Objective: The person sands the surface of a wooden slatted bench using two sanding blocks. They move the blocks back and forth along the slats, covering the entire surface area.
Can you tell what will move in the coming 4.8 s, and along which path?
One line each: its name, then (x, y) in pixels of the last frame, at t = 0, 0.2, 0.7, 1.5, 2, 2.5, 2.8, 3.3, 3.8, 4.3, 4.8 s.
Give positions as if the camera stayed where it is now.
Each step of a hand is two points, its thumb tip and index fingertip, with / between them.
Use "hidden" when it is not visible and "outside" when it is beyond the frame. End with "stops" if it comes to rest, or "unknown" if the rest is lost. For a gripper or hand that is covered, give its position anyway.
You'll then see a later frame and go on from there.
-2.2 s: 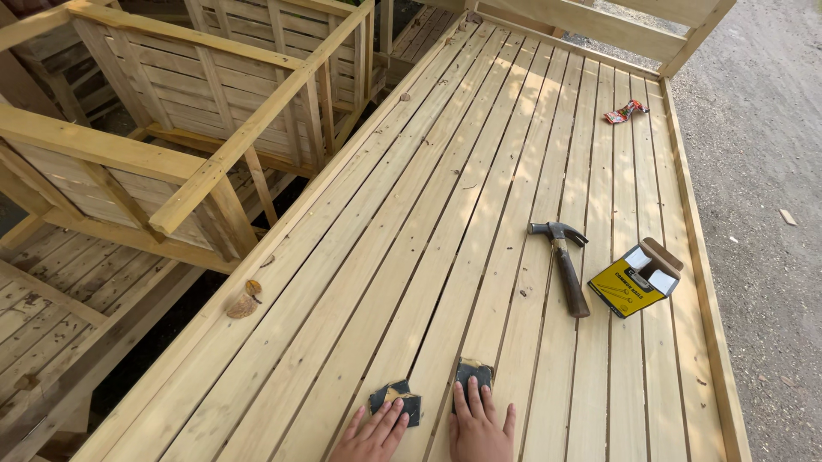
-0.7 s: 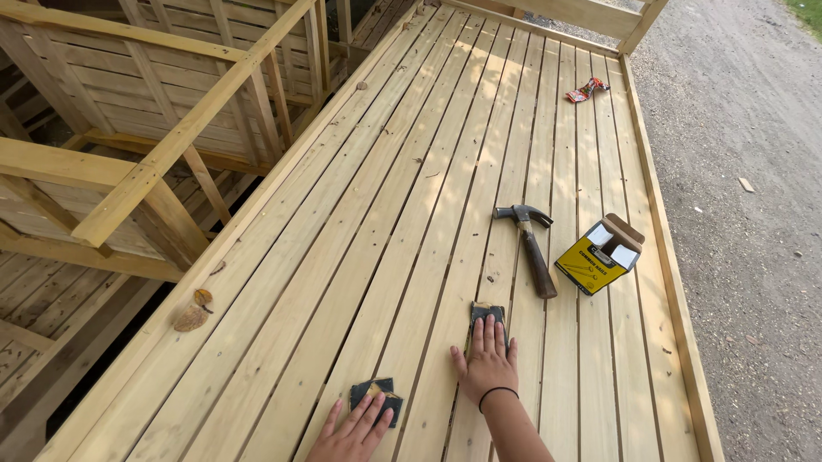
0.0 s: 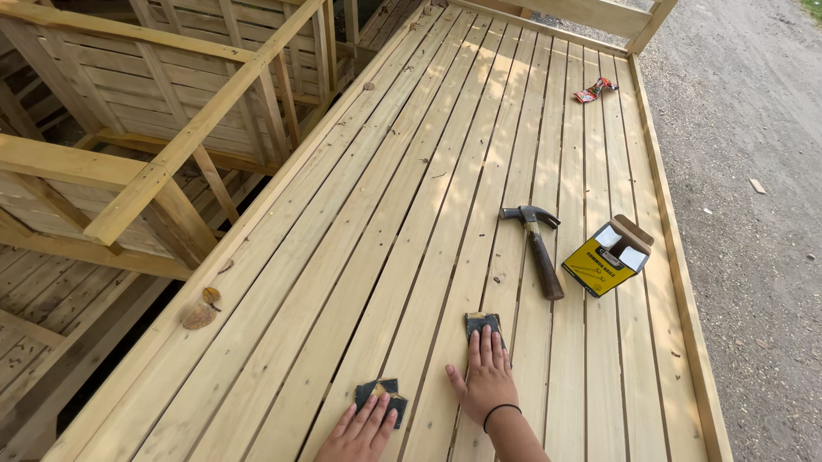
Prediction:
dark rectangular sanding block: (484, 332) outside (423, 422) outside outside outside (436, 441) (397, 447) outside outside outside
folded dark sandpaper piece: (381, 402) (384, 394) (367, 396) (332, 397) (329, 404) (338, 412) (344, 435) (318, 429) (305, 427) (305, 427) (314, 420)
left hand: (391, 443)/(392, 404) (405, 461)/(393, 401) (387, 451)/(373, 400) (355, 455)/(347, 407) outside/(344, 415) outside/(353, 423) outside/(358, 449) outside/(331, 441) outside/(242, 430) outside/(229, 443) (307, 452)/(299, 384)
right hand: (447, 371)/(474, 336) (409, 441)/(407, 428) (403, 454)/(410, 419) outside outside outside outside/(430, 458) outside outside outside outside

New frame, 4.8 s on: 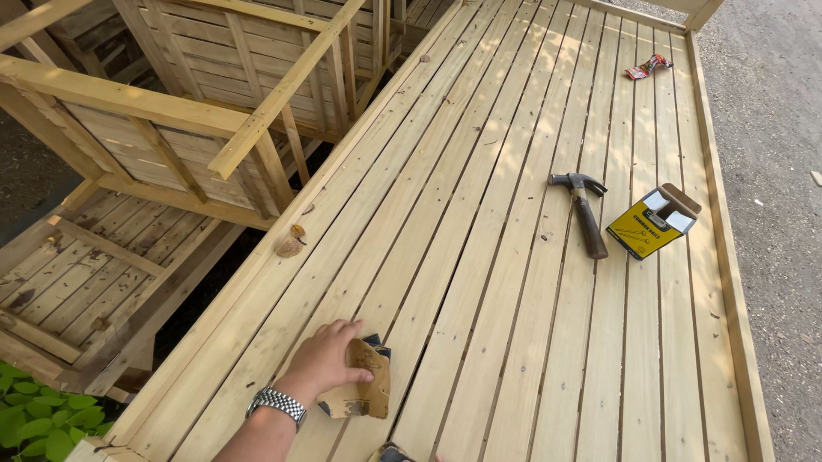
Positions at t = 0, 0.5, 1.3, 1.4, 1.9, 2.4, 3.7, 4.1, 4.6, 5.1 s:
dark rectangular sanding block: (392, 457) (389, 459) (442, 340) (424, 370) (418, 373) (401, 431) outside outside outside outside
folded dark sandpaper piece: (375, 348) (393, 313) (538, 318) stops
torn tan-backed sandpaper sheet: (357, 384) (416, 332) (601, 394) stops
left hand: (369, 374)/(360, 320) (401, 323)/(393, 318) (373, 364)/(368, 331) (362, 374)/(356, 340) (325, 426)/(322, 379) (322, 440)/(325, 383) (321, 438)/(326, 378) outside/(336, 377) outside/(335, 377) outside/(394, 415)
right hand: (401, 447)/(396, 417) outside/(387, 433) (414, 397)/(432, 351) (398, 426)/(412, 375) (402, 444)/(406, 395) outside/(400, 448) outside outside outside outside

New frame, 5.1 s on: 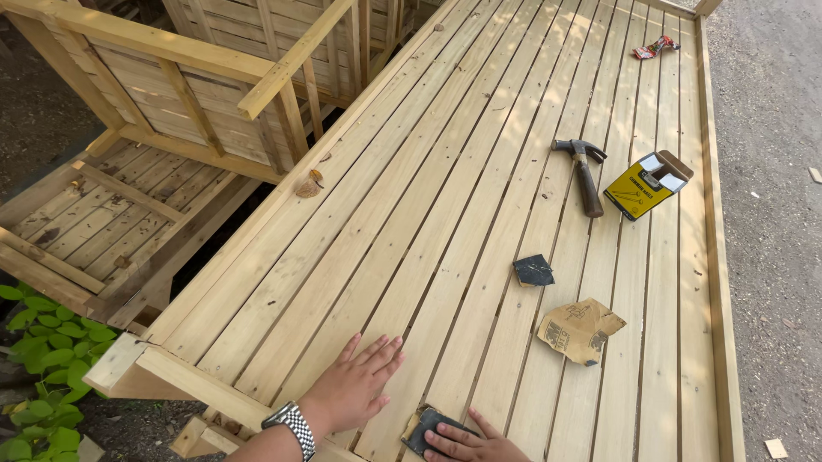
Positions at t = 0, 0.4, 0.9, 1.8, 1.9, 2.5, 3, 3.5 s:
dark rectangular sanding block: (432, 431) (438, 412) (481, 380) (495, 319) (509, 295) (461, 278) (460, 259) (460, 249)
left hand: (387, 398)/(397, 351) (403, 416)/(416, 367) (403, 427)/(412, 368) (406, 418)/(412, 365) (407, 410)/(412, 360) (395, 347)/(389, 300) (393, 320)/(376, 258) (385, 327)/(379, 255)
right hand: (447, 459)/(427, 427) (446, 444)/(430, 413) (482, 422)/(473, 388) (485, 366)/(483, 330) (486, 340)/(493, 307) (440, 326)/(448, 290) (431, 294)/(449, 264) (426, 274)/(450, 251)

